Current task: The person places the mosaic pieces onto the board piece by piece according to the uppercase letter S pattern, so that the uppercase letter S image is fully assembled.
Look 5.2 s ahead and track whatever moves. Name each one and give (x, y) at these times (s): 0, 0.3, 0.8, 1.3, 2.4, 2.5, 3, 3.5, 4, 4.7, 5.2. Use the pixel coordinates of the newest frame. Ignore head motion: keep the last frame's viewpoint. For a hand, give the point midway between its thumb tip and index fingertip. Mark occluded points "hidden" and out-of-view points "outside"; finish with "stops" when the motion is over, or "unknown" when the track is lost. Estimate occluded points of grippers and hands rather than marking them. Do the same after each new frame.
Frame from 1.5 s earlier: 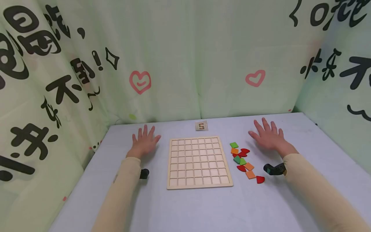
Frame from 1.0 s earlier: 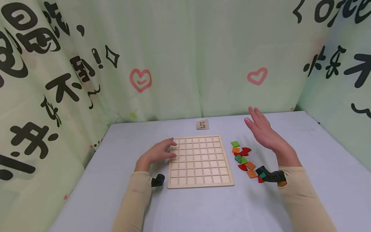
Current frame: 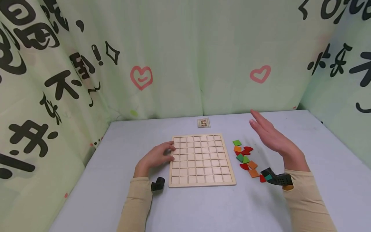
red quarter-circle tile: (248, 149) (248, 149) (248, 149) (248, 149) (250, 149) (250, 149) (247, 144) (225, 142) (208, 141) (203, 143) (203, 143)
right hand: (253, 117) (252, 118) (249, 130) (248, 143) (252, 150) (252, 150) (249, 145) (227, 143) (211, 143) (208, 144) (207, 144)

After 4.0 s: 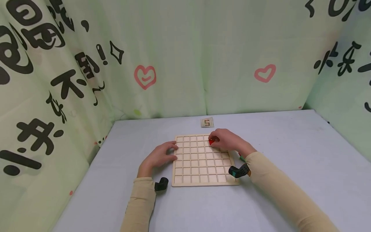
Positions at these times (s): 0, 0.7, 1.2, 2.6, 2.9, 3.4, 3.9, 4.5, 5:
orange square tile: (241, 149) (241, 149) (241, 149) (241, 149) (240, 148) (241, 147) (241, 147) (241, 146) (239, 141)
right hand: (214, 143) (211, 143) (211, 143) (247, 149) (245, 148) (245, 147) (245, 147) (243, 146) (242, 141)

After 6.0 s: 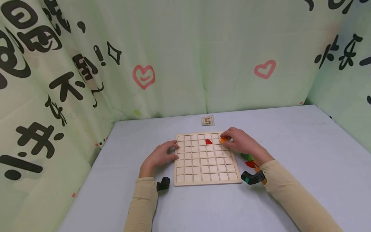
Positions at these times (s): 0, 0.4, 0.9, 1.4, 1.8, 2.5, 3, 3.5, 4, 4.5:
orange square tile: (223, 140) (211, 142) (204, 142) stops
right hand: (226, 140) (214, 142) (207, 141) (206, 141) (206, 141) (205, 141) (210, 138) (240, 140) (253, 149) (251, 149)

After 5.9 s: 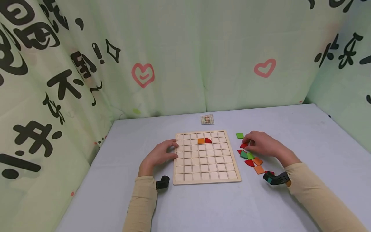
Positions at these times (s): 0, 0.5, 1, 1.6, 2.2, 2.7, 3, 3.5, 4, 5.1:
red quarter-circle tile: (243, 146) (230, 139) (201, 140) (193, 141) stops
right hand: (247, 147) (234, 142) (206, 141) (198, 141) (199, 141) (201, 139) (214, 135) (241, 131) (243, 136) (242, 135)

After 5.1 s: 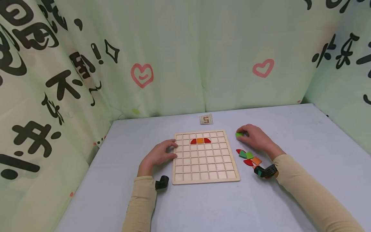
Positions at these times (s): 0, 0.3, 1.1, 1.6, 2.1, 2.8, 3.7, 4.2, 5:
light green square tile: (239, 135) (235, 133) (219, 132) (213, 130) (200, 131) (196, 144) (193, 147) stops
right hand: (241, 135) (237, 133) (221, 131) (216, 130) (203, 132) (199, 144) (198, 146) (198, 146) (229, 141)

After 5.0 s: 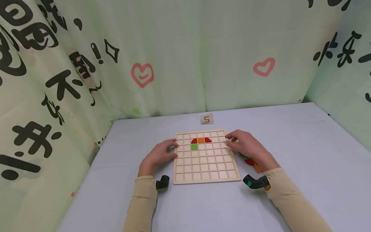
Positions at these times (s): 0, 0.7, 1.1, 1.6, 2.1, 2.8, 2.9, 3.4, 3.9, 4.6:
dark green tile: (243, 153) (242, 152) (240, 148) (236, 146) (237, 143) (235, 147) (235, 147) (233, 143) (205, 151) (195, 153)
right hand: (230, 140) (243, 153) (243, 148) (238, 146) (238, 143) (238, 147) (238, 147) (236, 143) (209, 151) (200, 153)

